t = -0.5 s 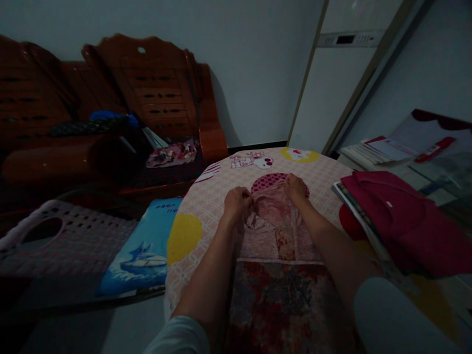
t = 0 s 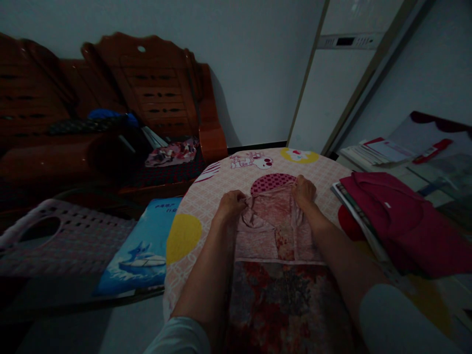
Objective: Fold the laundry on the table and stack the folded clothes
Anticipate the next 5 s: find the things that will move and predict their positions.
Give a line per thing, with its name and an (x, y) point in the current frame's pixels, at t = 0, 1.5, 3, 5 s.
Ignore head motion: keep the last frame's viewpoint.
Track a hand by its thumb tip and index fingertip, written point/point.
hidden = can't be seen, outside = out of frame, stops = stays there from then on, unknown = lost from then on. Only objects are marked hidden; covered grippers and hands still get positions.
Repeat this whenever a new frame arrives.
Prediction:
left hand: (243, 205)/(245, 199) (242, 181)/(243, 180) (271, 214)/(274, 204) (273, 216)/(278, 207)

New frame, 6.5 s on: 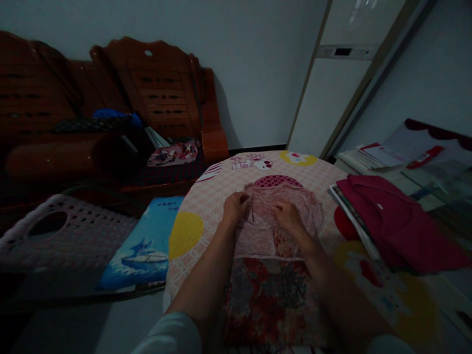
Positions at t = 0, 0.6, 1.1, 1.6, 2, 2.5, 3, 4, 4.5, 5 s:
pink floral shirt: (271, 256) (271, 255) (270, 256) (270, 256) (270, 256) (271, 256) (271, 255) (269, 256) (277, 255) (287, 255)
left hand: (247, 199)/(248, 196) (252, 194)/(250, 192) (258, 191)/(260, 183) (240, 193)/(244, 188) (241, 196)/(247, 191) (240, 195)/(246, 190) (248, 189)/(251, 188) (262, 198)/(265, 193) (277, 205)/(280, 201) (286, 209)/(283, 196)
right hand: (274, 209)/(270, 213) (266, 210)/(263, 209) (267, 205)/(274, 192) (268, 207)/(264, 199) (268, 207)/(266, 205) (279, 202)/(276, 202) (275, 204)/(276, 198) (275, 206)/(276, 200) (281, 204)/(277, 199) (318, 201)/(315, 201)

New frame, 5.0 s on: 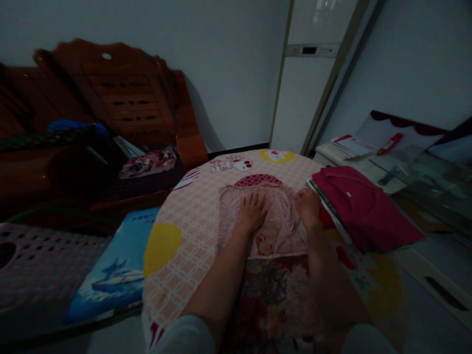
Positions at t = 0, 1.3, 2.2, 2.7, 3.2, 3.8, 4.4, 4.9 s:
left hand: (267, 208)/(263, 196) (269, 206)/(273, 202) (251, 202)/(253, 207) (251, 203)/(254, 207) (251, 201)/(253, 197) (250, 203)/(257, 200) (255, 202)/(256, 198) (260, 203)/(254, 192)

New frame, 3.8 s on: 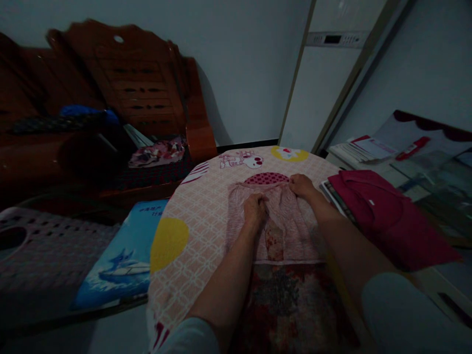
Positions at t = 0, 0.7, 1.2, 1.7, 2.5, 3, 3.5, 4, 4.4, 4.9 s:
pink floral shirt: (280, 258) (280, 260) (280, 258) (277, 256) (274, 255) (275, 258) (274, 256) (271, 233) (268, 224) (264, 224)
left hand: (260, 202)/(267, 199) (265, 201)/(266, 197) (270, 203)/(264, 191) (261, 181)/(262, 180) (249, 273)/(252, 259) (257, 275)/(251, 268) (246, 242)/(252, 237) (241, 193)/(245, 190) (240, 181)/(244, 180) (254, 202)/(256, 195)
right hand: (290, 184)/(290, 185) (281, 189)/(279, 185) (276, 202)/(272, 192) (305, 261)/(296, 248) (312, 263)/(307, 258) (304, 266)/(309, 267) (311, 241)/(308, 242) (293, 192)/(289, 189) (287, 178)/(284, 179) (272, 199)/(271, 194)

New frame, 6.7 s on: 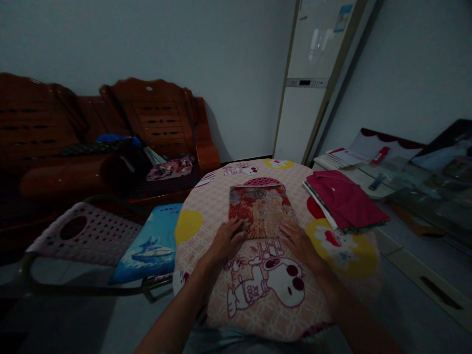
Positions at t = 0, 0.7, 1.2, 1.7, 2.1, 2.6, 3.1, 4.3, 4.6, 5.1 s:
left hand: (241, 233)/(242, 220) (232, 192)/(228, 185) (236, 189)/(235, 186) (233, 198)/(237, 196) (230, 221)/(239, 216) (232, 223)/(241, 218) (239, 209)/(241, 211) (250, 217)/(251, 207) stops
right hand: (281, 236)/(277, 227) (280, 192)/(280, 188) unknown

